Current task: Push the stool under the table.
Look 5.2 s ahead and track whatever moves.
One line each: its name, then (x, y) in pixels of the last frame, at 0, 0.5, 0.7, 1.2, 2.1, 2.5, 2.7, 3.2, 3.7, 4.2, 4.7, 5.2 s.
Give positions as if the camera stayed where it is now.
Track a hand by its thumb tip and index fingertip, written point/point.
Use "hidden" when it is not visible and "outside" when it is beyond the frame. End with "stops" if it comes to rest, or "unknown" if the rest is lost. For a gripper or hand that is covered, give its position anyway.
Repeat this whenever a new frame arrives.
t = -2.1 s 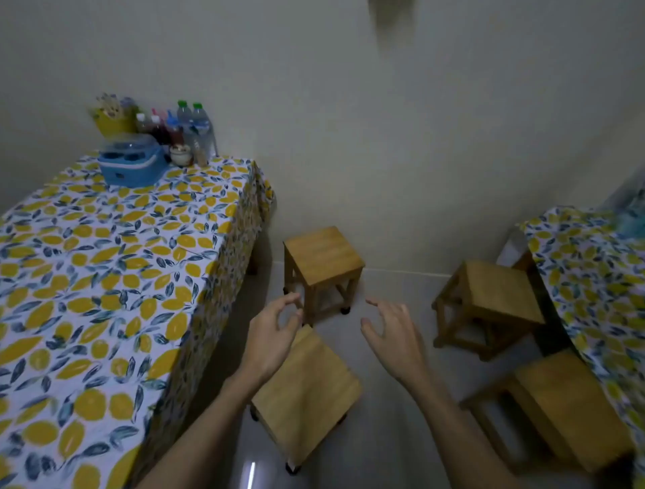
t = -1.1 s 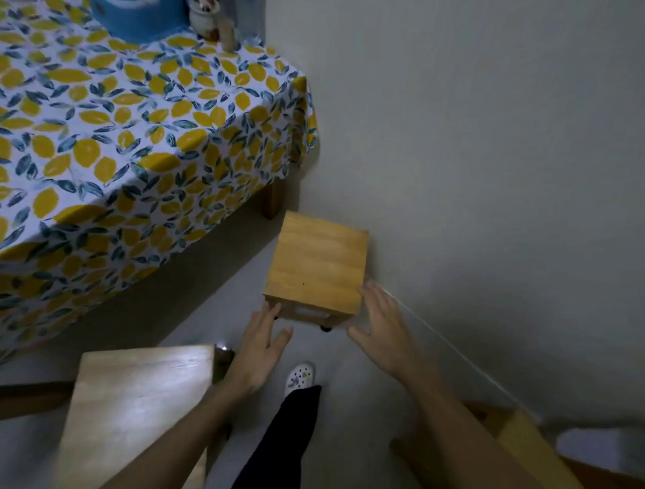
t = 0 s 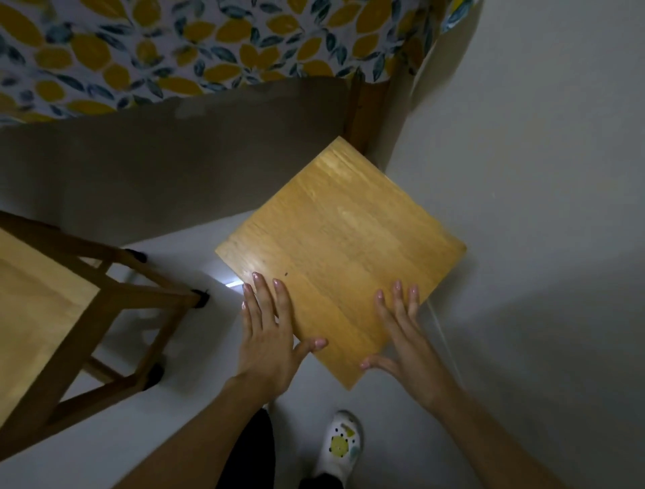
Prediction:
square wooden stool with casters: (341, 254) (306, 175) (283, 130) (278, 104) (256, 136) (256, 136) (256, 136) (256, 136) (256, 136) hidden hidden hidden
square wooden stool with casters: (55, 333) (55, 333) (55, 333) (55, 333) (5, 324) (46, 307) (50, 306) (10, 222) outside (14, 187) (14, 187) hidden
left hand: (325, 334)/(273, 280) (276, 222)/(233, 175) (249, 169)/(212, 122) (238, 120)/(205, 82) outside outside outside outside outside outside unknown
right hand: (358, 361)/(376, 290) (306, 248)/(327, 198) (274, 189)/(299, 146) (266, 140)/(288, 96) (58, 359)/(82, 289) outside outside/(11, 353) outside outside unknown

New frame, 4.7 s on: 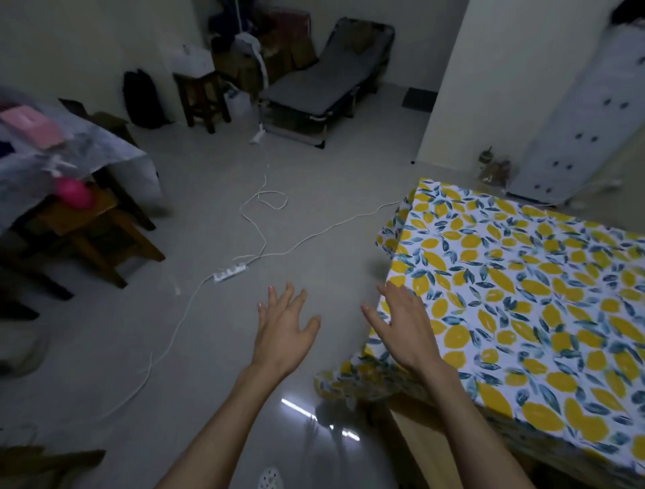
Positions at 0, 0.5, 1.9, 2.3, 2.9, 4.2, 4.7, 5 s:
square wooden stool with casters: hidden (607, 238) (607, 238) (607, 238) (607, 238) (619, 270) (634, 307) (632, 300)
left hand: (317, 311)/(304, 284) (332, 177)/(328, 158) (467, 67)/(474, 58) (525, 71)/(537, 69) (597, 106)/(615, 111) (607, 238)/(620, 247) (616, 266)/(634, 274) (615, 254)/(633, 266)
right hand: (365, 303)/(379, 285) (372, 174)/(388, 174) (496, 72)/(510, 77) (545, 79)/(560, 89) (610, 114)/(619, 129) (600, 244)/(606, 259) (613, 275)/(624, 293) (607, 260)/(614, 276)

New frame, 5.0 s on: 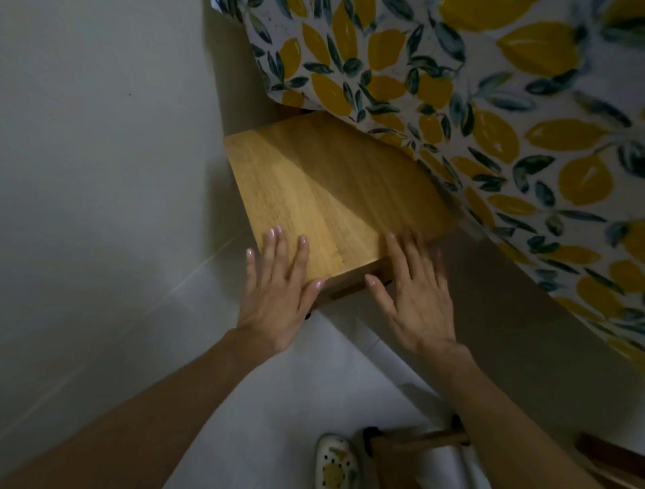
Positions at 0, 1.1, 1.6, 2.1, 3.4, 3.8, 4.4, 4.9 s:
square wooden stool with casters: (338, 197) (332, 218) (332, 218) (332, 218) (332, 218) (352, 213) (347, 228) (351, 229)
square wooden stool with casters: (423, 454) outside outside outside (493, 356) stops
left hand: (320, 279)/(299, 234) outside outside/(563, 466) outside/(587, 367) (247, 188)/(265, 152) (246, 206)/(276, 156) (246, 260)/(260, 201) (264, 255)/(273, 194)
right hand: (370, 272)/(390, 230) outside outside outside (246, 250)/(313, 228) (254, 235)/(302, 220) (269, 296)/(307, 258) (277, 291)/(322, 262)

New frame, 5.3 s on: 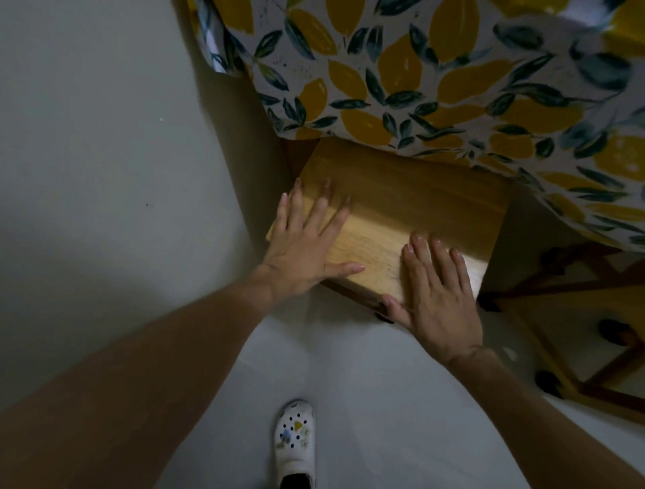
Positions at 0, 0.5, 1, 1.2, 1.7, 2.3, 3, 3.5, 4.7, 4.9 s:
square wooden stool with casters: (393, 214) (395, 215) (382, 212) (355, 220) stops
square wooden stool with casters: (590, 323) (590, 323) (590, 323) (590, 323) (590, 323) outside outside outside outside outside
left hand: (363, 263)/(347, 196) (375, 274)/(350, 191) (382, 287)/(360, 198) (460, 319)/(437, 232) outside outside outside outside outside outside
right hand: (384, 291)/(411, 249) (398, 279)/(421, 235) (413, 288)/(439, 236) (505, 319)/(552, 269) outside outside outside outside outside outside

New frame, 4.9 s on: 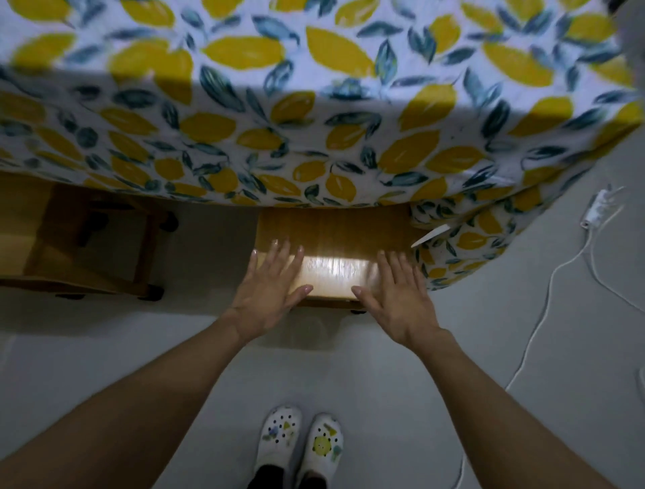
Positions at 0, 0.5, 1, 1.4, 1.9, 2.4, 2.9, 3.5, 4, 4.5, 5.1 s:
square wooden stool with casters: hidden hidden hidden hidden hidden (138, 1) (138, 1) (138, 1) (138, 1) (138, 1) outside
left hand: (311, 284)/(299, 244) (431, 109)/outside unknown

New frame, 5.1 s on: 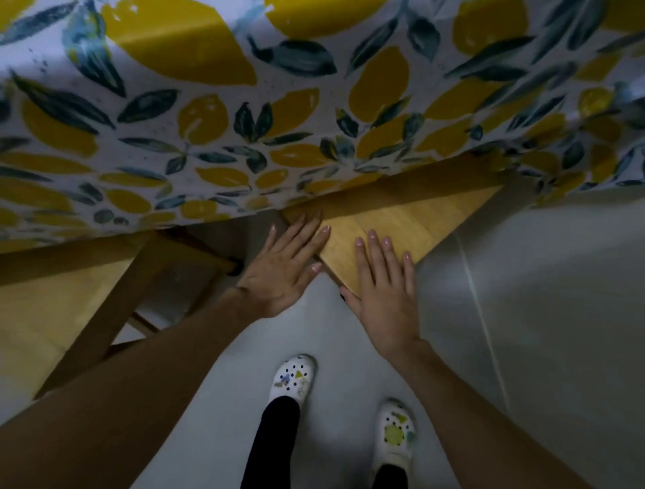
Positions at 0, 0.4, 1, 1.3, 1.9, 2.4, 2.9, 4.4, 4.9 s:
square wooden stool with casters: (388, 212) (386, 245) (395, 257) (404, 237) (405, 205) (404, 203) (431, 195) stops
square wooden stool with casters: (76, 308) (76, 308) (76, 308) (76, 308) (76, 308) (76, 308) (76, 308) (62, 304) (36, 309)
left hand: (320, 262)/(324, 224) (383, 344)/(366, 298) (364, 356)/(349, 306) (392, 338)/(378, 293) (402, 287)/(389, 247) (389, 276)/(381, 235) (299, 281)/(281, 240) outside outside
right hand: (344, 286)/(365, 242) (408, 342)/(407, 288) (427, 357)/(432, 301) (465, 329)/(456, 275) (470, 277)/(458, 223) (459, 267)/(452, 214) (353, 284)/(374, 224) (57, 422)/(30, 348) (34, 409)/(15, 360)

